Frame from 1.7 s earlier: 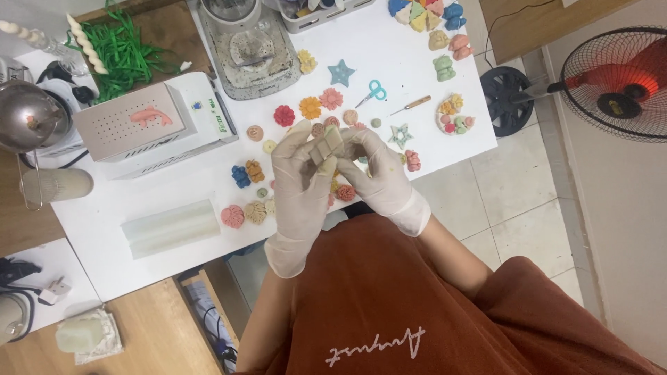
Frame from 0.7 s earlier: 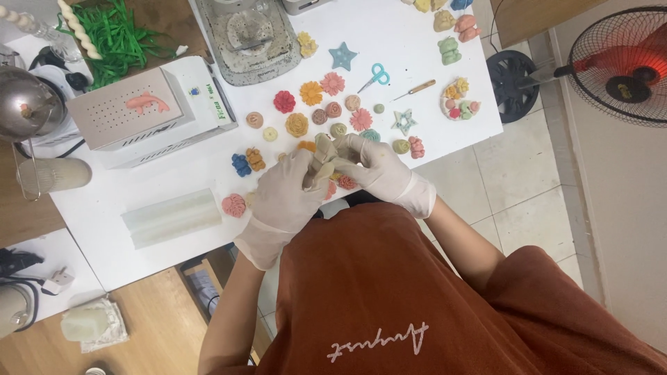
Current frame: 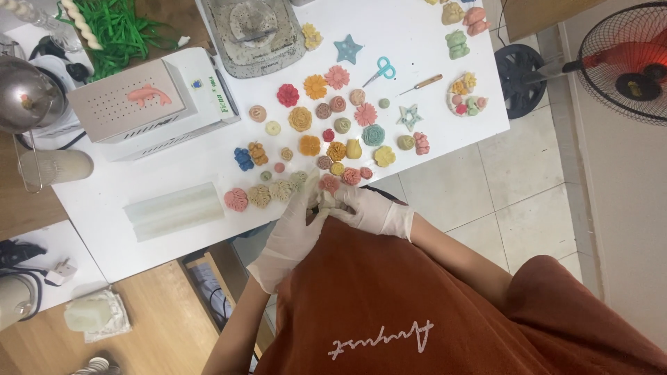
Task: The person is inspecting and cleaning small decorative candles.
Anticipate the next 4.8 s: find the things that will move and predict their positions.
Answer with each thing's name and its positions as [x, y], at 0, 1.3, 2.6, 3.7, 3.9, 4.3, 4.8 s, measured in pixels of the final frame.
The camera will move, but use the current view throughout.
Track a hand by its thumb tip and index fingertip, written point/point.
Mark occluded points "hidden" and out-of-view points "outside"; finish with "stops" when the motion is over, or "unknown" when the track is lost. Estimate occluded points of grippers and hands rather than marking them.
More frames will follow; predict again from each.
small off-white candle mold: [324, 200] [321, 180] [247, 188] [193, 220] [193, 214] [211, 210] [226, 210]
left hand: [326, 211]/[312, 176] [306, 195]/[309, 183] [104, 198]/[91, 191] outside [2, 172]/outside [202, 229]/[196, 195] [220, 218]/[203, 179]
right hand: [332, 214]/[336, 210] [326, 192]/[324, 170] [262, 198]/[256, 177] [204, 232]/[204, 209] [202, 222]/[200, 194] [229, 222]/[237, 208] [238, 223]/[239, 200]

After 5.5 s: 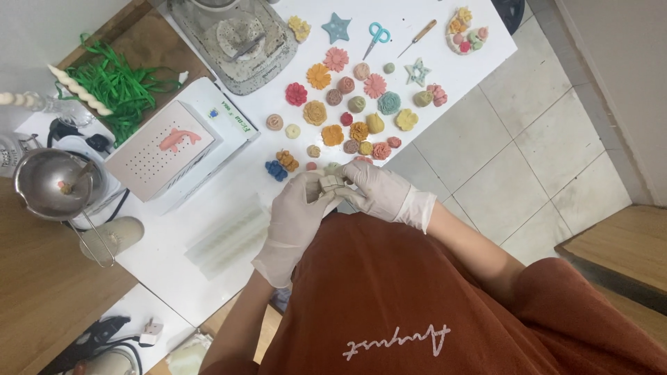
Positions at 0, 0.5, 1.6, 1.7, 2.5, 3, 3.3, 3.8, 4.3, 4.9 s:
small off-white candle mold: [330, 184] [332, 191] [301, 211] [287, 204] [270, 168] [264, 166] [266, 163] [263, 162] [264, 159] [270, 192]
left hand: [330, 193]/[321, 173] [335, 205]/[319, 201] [305, 218]/[294, 219] [290, 209]/[280, 219] [271, 178]/[262, 174] [269, 175]/[257, 170] [270, 171]/[259, 168] [270, 174]/[266, 175] [274, 175]/[264, 178] [286, 210]/[263, 166]
right hand: [341, 197]/[337, 176] [338, 205]/[335, 194] [302, 218]/[313, 212] [287, 207]/[286, 198] [275, 176]/[277, 166] [270, 172]/[273, 158] [273, 167]/[275, 156] [274, 166]/[274, 158] [274, 162]/[271, 158] [285, 204]/[268, 184]

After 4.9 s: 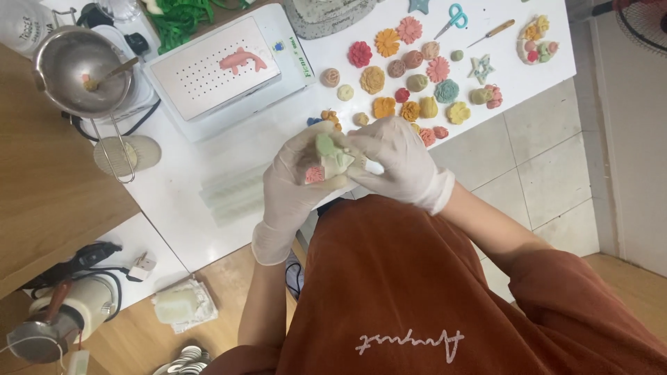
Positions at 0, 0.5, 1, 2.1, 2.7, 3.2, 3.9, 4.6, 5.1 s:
small off-white candle mold: [333, 156] [365, 200] [391, 179] [442, 115] [558, 64] [562, 68] [618, 53] [505, 81] [478, 101]
left hand: [345, 179]/[326, 129] [376, 225]/[366, 166] [313, 130]/[353, 103] [417, 87]/[447, 67] [521, 32]/outside [513, 31]/outside [497, 36]/outside [490, 45]/outside [454, 80]/[477, 43]
right hand: [345, 173]/[344, 146] [386, 179]/[345, 192] [389, 193]/[421, 158] [437, 140]/[455, 102] [573, 81]/[614, 34] [587, 82]/[650, 27] [596, 79]/[639, 23] [518, 107]/[521, 93] [512, 105]/[502, 94]

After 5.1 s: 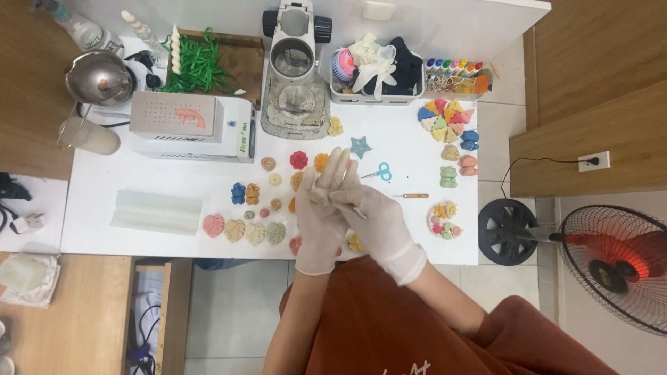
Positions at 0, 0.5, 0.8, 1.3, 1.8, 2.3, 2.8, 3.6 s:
small off-white candle mold: [322, 197] [312, 202] [308, 206] [314, 203] [336, 199] [339, 241] [340, 268] [342, 265]
left hand: [307, 174]/[341, 158] [300, 179]/[337, 165] [293, 180]/[327, 165] [286, 175]/[328, 151] [342, 201]/[345, 200] [345, 243]/[337, 248] [345, 273]/[337, 275] [347, 275]/[342, 270]
right hand: [344, 210]/[338, 198] [334, 214]/[328, 203] [328, 216]/[320, 208] [317, 227]/[325, 189] [342, 216]/[347, 191] [347, 247]/[341, 251] [346, 279]/[353, 279] [349, 275]/[349, 271]

